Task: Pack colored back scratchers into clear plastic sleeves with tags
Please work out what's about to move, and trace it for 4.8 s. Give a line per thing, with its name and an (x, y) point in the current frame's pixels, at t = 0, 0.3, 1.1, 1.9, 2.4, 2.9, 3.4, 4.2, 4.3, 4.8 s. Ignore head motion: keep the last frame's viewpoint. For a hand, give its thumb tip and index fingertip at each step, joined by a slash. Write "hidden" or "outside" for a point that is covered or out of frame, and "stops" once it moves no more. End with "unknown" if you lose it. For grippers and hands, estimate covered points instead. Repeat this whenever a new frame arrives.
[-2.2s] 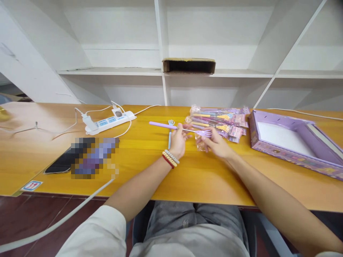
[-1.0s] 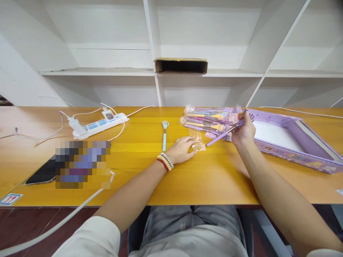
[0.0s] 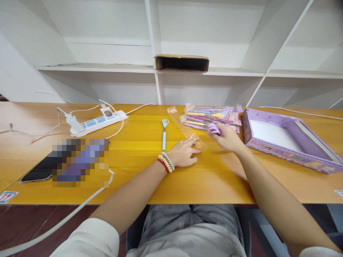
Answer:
purple back scratcher: (214, 129) (207, 141) (221, 142) (223, 140) (230, 132) (233, 132) (217, 145) (216, 139) (213, 139) (203, 141)
clear plastic sleeve: (185, 128) (183, 129) (188, 128) (203, 139) (201, 139) (199, 114) (174, 125) (176, 130) (175, 129) (173, 127)
left hand: (197, 158)/(202, 153) (200, 162)/(206, 154) (192, 135)/(189, 144) (191, 155)/(200, 156) (183, 153)/(188, 155) (158, 115)/(167, 117) (192, 131)/(193, 134) (181, 131)/(172, 122) (182, 132)/(173, 122) (179, 126)/(173, 123)
right hand: (211, 133)/(213, 135) (204, 147)/(211, 149) (207, 135)/(208, 136) (212, 128)/(220, 128) (227, 118)/(231, 119) (231, 121)/(236, 120) (208, 130)/(211, 130) (209, 130)/(207, 129) (207, 135)/(205, 134) (201, 146)/(201, 143)

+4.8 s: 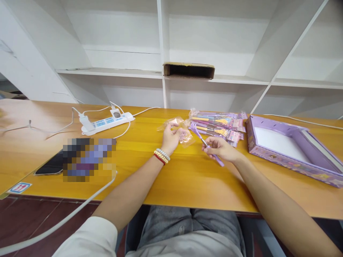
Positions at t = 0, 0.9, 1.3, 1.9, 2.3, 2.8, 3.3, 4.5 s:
purple back scratcher: (206, 145) (202, 144) (201, 144) (189, 134) (190, 135) (192, 136) (193, 141) (193, 137)
clear plastic sleeve: (178, 130) (179, 131) (182, 132) (173, 127) (179, 126) (182, 127) (186, 135) (190, 135)
left hand: (184, 129)/(178, 126) (187, 129)/(183, 129) (190, 132)/(188, 131) (181, 127)/(178, 128) (190, 134)/(185, 134) (194, 137)/(191, 136) (195, 141)/(196, 141) (201, 147)/(199, 148)
right hand: (205, 150)/(204, 148) (202, 146)/(203, 146) (199, 146)/(204, 147) (206, 152)/(205, 144) (202, 155)/(202, 141) (202, 159)/(199, 139) (201, 159)/(196, 141) (199, 150)/(199, 142)

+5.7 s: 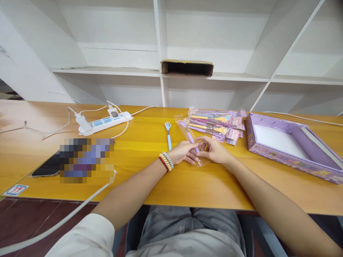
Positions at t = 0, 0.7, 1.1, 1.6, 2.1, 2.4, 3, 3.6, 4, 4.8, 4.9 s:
purple back scratcher: (190, 137) (186, 139) (186, 138) (187, 140) (187, 139) (187, 140) (189, 142) (191, 142) (197, 130) (190, 131) (189, 131)
clear plastic sleeve: (190, 137) (186, 139) (186, 138) (186, 139) (186, 138) (185, 139) (185, 138) (188, 138) (197, 128) (184, 121) (183, 122)
left hand: (200, 144)/(199, 150) (188, 154)/(196, 152) (193, 159)/(197, 157) (198, 157)/(200, 146) (197, 156)/(200, 148) (198, 155)/(201, 156) (198, 157)/(199, 143) (200, 160)/(203, 145) (199, 143)/(197, 143) (201, 153)/(198, 148) (202, 154)/(200, 149)
right hand: (198, 155)/(195, 142) (208, 158)/(199, 150) (206, 161)/(202, 158) (201, 150)/(204, 153) (199, 150)/(202, 152) (199, 150)/(202, 152) (199, 150)/(202, 152) (198, 152)/(202, 153) (202, 143)/(205, 145) (200, 148)/(202, 150) (200, 148)/(203, 150)

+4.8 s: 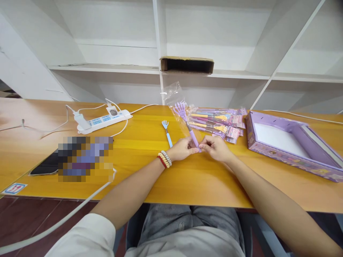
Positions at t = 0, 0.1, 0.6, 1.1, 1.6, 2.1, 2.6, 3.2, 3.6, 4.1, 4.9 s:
purple back scratcher: (190, 129) (189, 129) (192, 129) (189, 131) (192, 129) (193, 130) (195, 130) (194, 131) (194, 130) (194, 130) (193, 147)
clear plastic sleeve: (184, 119) (182, 120) (188, 120) (184, 122) (187, 119) (190, 123) (190, 123) (192, 128) (192, 127) (191, 127) (192, 144)
left hand: (201, 151)/(198, 147) (202, 153)/(200, 147) (197, 149)/(196, 154) (200, 151)/(198, 153) (197, 149)/(197, 154) (201, 147)/(198, 156) (199, 147)/(194, 156) (201, 147)/(193, 156) (201, 146)/(192, 155) (201, 146)/(198, 154) (201, 161)/(200, 144)
right hand: (200, 146)/(202, 148) (200, 146)/(203, 149) (199, 149)/(199, 148) (200, 148)/(201, 152) (199, 149)/(199, 152) (201, 145)/(203, 150) (202, 144)/(207, 158) (200, 146)/(208, 154) (199, 145)/(207, 155) (203, 140)/(209, 153) (198, 154)/(204, 162)

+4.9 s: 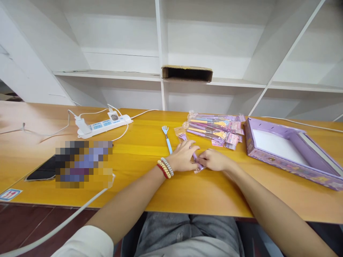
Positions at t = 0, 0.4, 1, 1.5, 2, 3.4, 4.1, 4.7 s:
purple back scratcher: (193, 153) (195, 156) (198, 172) (199, 172) (199, 173) (199, 182) (201, 186) (202, 187)
clear plastic sleeve: (191, 150) (194, 154) (198, 170) (199, 171) (199, 173) (199, 181) (201, 185) (202, 186)
pink paper tag: (217, 142) (217, 142) (216, 140) (214, 141) (212, 140) (208, 140) (202, 144) (202, 141)
left hand: (201, 168)/(199, 150) (198, 170)/(200, 159) (200, 191)/(207, 173) (194, 152)/(196, 147) (199, 161)/(196, 147) (194, 146)/(193, 140) (195, 148)/(196, 143) (196, 149)/(197, 143)
right hand: (198, 160)/(204, 168) (198, 159)/(204, 165) (212, 146)/(213, 149) (213, 148)/(214, 149) (210, 145)/(206, 145) (206, 141)/(207, 143) (201, 145)/(200, 144) (202, 142)/(202, 145)

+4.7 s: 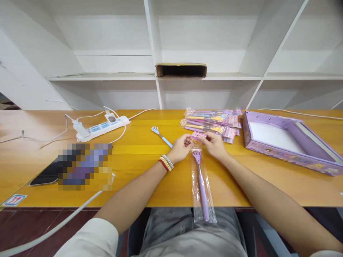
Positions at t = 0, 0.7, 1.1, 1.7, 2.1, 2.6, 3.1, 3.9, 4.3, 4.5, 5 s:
pink paper tag: (198, 136) (198, 139) (197, 140) (196, 140) (197, 138) (197, 141) (197, 140) (199, 140) (198, 143) (196, 144) (196, 145)
right hand: (199, 138)/(200, 140) (197, 141)/(198, 139) (196, 145)/(197, 141) (200, 140)/(198, 140) (201, 139)/(202, 138) (200, 142)/(203, 142) (200, 143)/(204, 142) (202, 142)/(203, 141) (200, 145)/(202, 143) stops

